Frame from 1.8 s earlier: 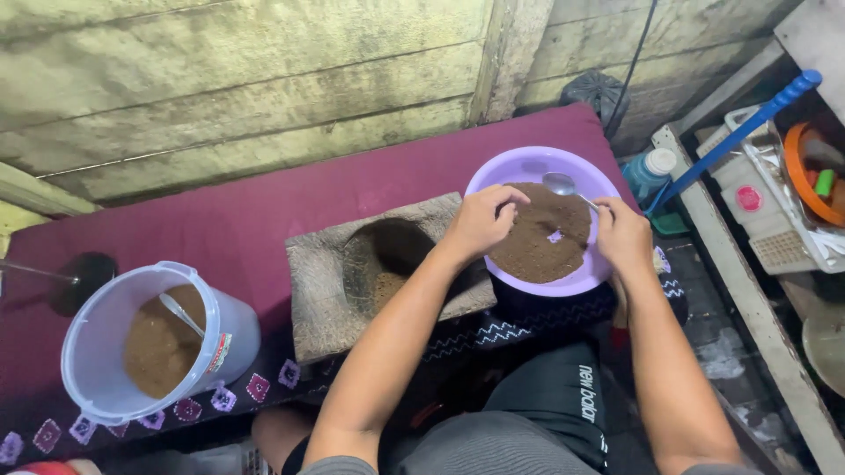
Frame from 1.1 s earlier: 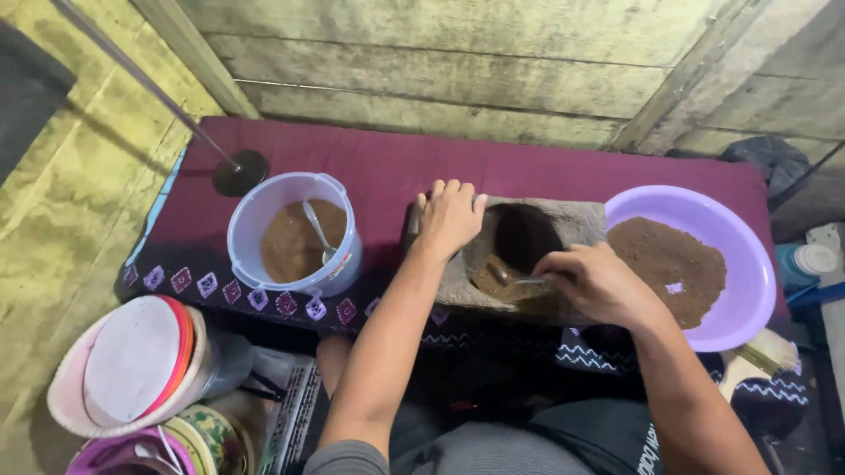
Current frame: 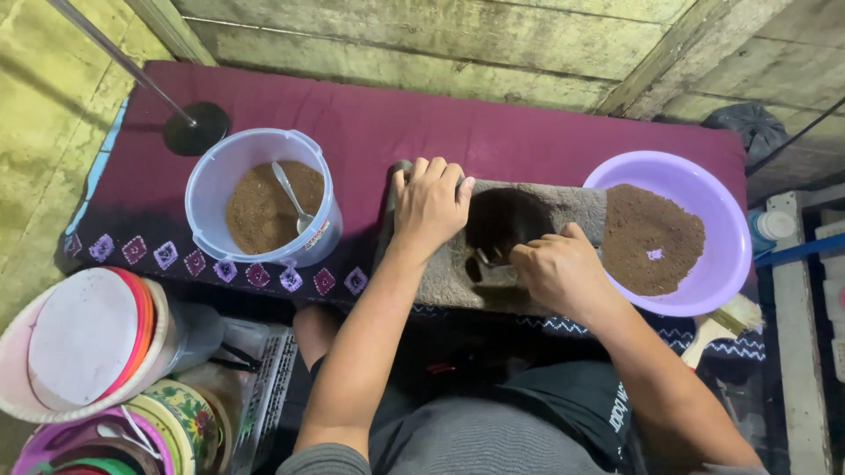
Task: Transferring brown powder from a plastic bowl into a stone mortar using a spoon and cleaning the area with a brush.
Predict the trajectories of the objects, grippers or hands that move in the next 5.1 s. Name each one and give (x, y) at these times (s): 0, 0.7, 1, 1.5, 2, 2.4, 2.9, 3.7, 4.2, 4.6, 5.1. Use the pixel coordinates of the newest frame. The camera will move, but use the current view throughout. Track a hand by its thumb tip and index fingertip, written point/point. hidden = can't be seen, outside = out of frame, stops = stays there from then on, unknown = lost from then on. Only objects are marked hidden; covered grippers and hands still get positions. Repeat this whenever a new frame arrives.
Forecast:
metal spoon: (496, 261) (516, 257) (514, 277) (492, 251) (498, 243) (504, 211) (519, 256) (528, 265) (519, 237) (532, 203) (554, 195)
left hand: (471, 182)/(456, 185) (473, 183)/(457, 184) (472, 182)/(457, 185) (472, 179)/(457, 182) (473, 179)/(457, 182) (473, 179)/(457, 182) (474, 177)/(458, 180) (476, 162)/(461, 167) (467, 151)/(464, 152) (452, 173)/(470, 158) (468, 181)/(519, 171)
right hand: (523, 268)/(530, 270) (551, 256)/(554, 259) (536, 266)/(545, 272) (514, 250)/(522, 255) (518, 238)/(524, 245) (551, 234)/(530, 203) (538, 250)/(555, 262) (550, 247)/(546, 259) (558, 224)/(545, 233) (586, 183)/(565, 191) (617, 179)/(589, 188)

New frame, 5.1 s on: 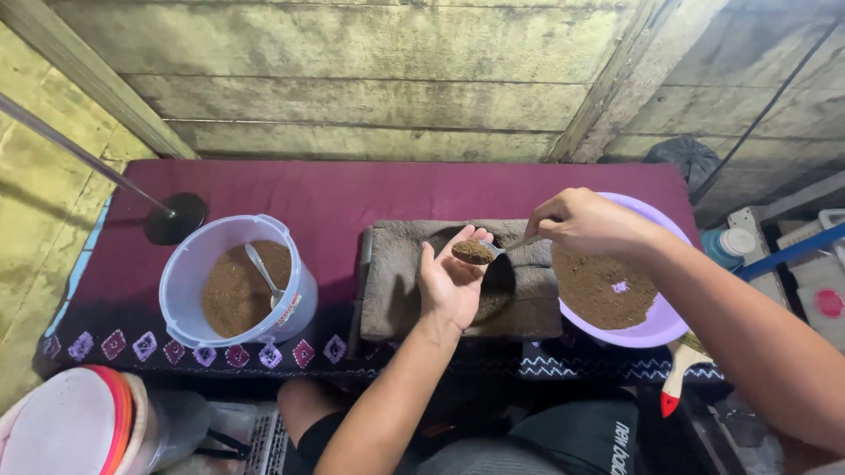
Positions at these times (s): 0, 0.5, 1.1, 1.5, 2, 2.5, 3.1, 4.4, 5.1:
metal spoon: (494, 251) (607, 237) (675, 256) (615, 260) (608, 260) (605, 251) (615, 259) (596, 286) (639, 259)
left hand: (424, 243)/(470, 227) (507, 211)/(550, 207) (572, 234)/(563, 230) (579, 236)/(567, 239) stops
right hand: (543, 232)/(525, 241) (678, 231)/(649, 235) (691, 287)/(692, 273) (636, 281)/(636, 275) (638, 259)/(639, 268) (631, 255)/(632, 257) (644, 264)/(645, 265) (639, 305)/(624, 304) (656, 283)/(650, 287)

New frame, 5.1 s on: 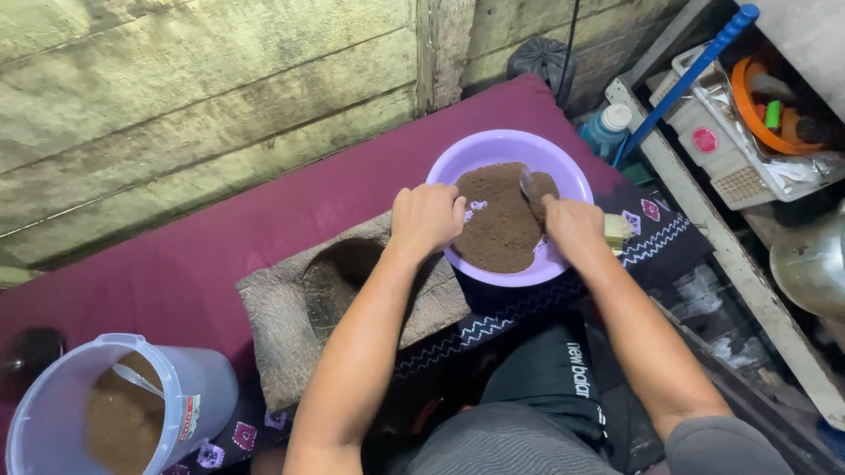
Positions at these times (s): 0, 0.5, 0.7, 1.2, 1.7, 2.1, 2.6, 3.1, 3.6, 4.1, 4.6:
metal spoon: (531, 189) (543, 191) (531, 239) (526, 183) (535, 218) (525, 215) (484, 215) (538, 209) (417, 319) (374, 357) (373, 331)
left hand: (461, 202)/(454, 207) (461, 201)/(454, 205) (460, 201)/(455, 205) (460, 202)/(453, 205) (460, 202)/(452, 206) (462, 202)/(452, 205) (459, 199)/(451, 203) (392, 204)/(396, 203) (303, 274)/(289, 279) (310, 285)/(292, 288) (310, 288)/(294, 290)
right hand: (553, 206)/(551, 210) (564, 210)/(566, 218) (546, 254)/(549, 257) (553, 188)/(554, 194) (574, 230)/(567, 221) (554, 228)/(557, 232) (523, 225)/(510, 214) (580, 236)/(571, 223) (454, 299)/(443, 301) (405, 340)/(391, 337) (403, 328)/(406, 326)

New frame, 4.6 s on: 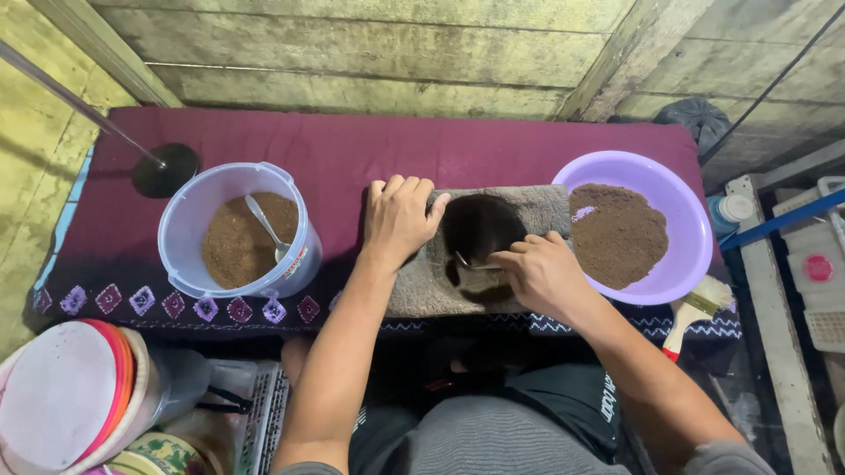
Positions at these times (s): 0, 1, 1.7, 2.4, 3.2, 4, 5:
metal spoon: (475, 265) (481, 254) (482, 278) (482, 273) (494, 280) (486, 257) (492, 246)
right hand: (505, 273)/(505, 275) (508, 255)/(508, 260) (515, 271)/(516, 276) (516, 261)/(511, 270) (535, 266)/(524, 275) (510, 245)/(509, 239) (527, 255)/(501, 231)

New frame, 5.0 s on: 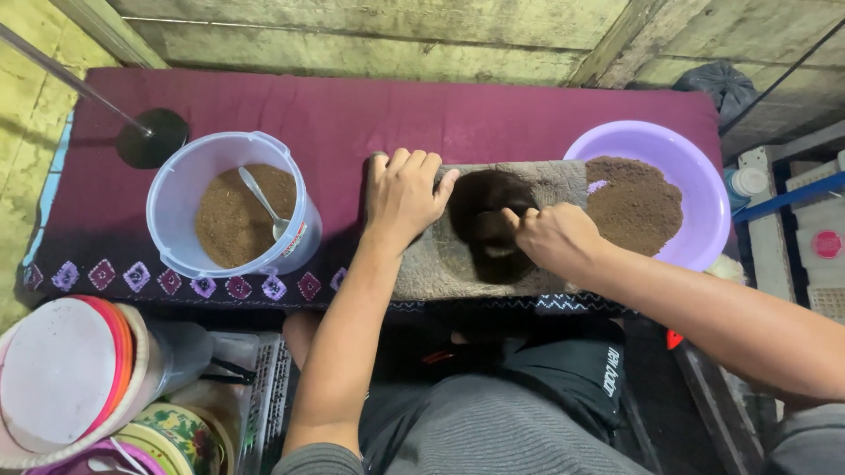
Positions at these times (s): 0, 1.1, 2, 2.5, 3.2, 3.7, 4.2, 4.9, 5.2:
metal spoon: (499, 224) (500, 263) (503, 241) (537, 185) (680, 169) (637, 214) (627, 196) (648, 218) (678, 219)
left hand: (456, 174)/(434, 174) (457, 174)/(435, 172) (457, 162)/(437, 156) (458, 133)/(480, 121) (607, 131)/(602, 125) (602, 169)/(596, 160) stops
right hand: (536, 234)/(510, 209) (534, 259)/(524, 260) (544, 217)/(534, 228) (598, 161)/(576, 173) (721, 196)/(708, 181) (650, 224)/(646, 226) (653, 217)/(648, 221) (699, 231)/(675, 223) (703, 242)/(699, 246)

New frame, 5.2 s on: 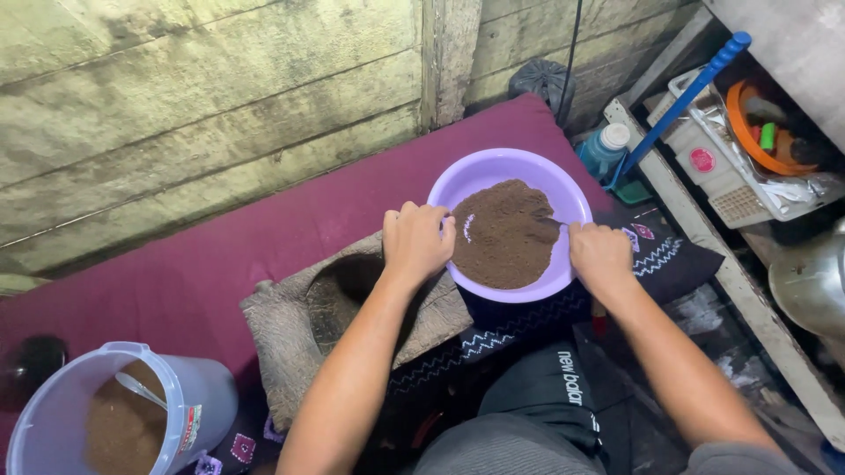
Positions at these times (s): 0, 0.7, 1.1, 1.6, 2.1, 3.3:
metal spoon: (551, 223) (527, 237) (504, 210) (516, 269) (550, 211) (377, 349)
left hand: (449, 222)/(446, 218) (449, 224)/(446, 219) (449, 222)/(446, 219) (453, 223)/(448, 219) (453, 224)/(451, 221) (309, 302)/(293, 280)
right hand: (579, 236)/(579, 239) (566, 246)/(555, 240) (524, 227)/(515, 218) (555, 275)/(543, 267) (586, 240)/(577, 222) (404, 321)/(404, 323)

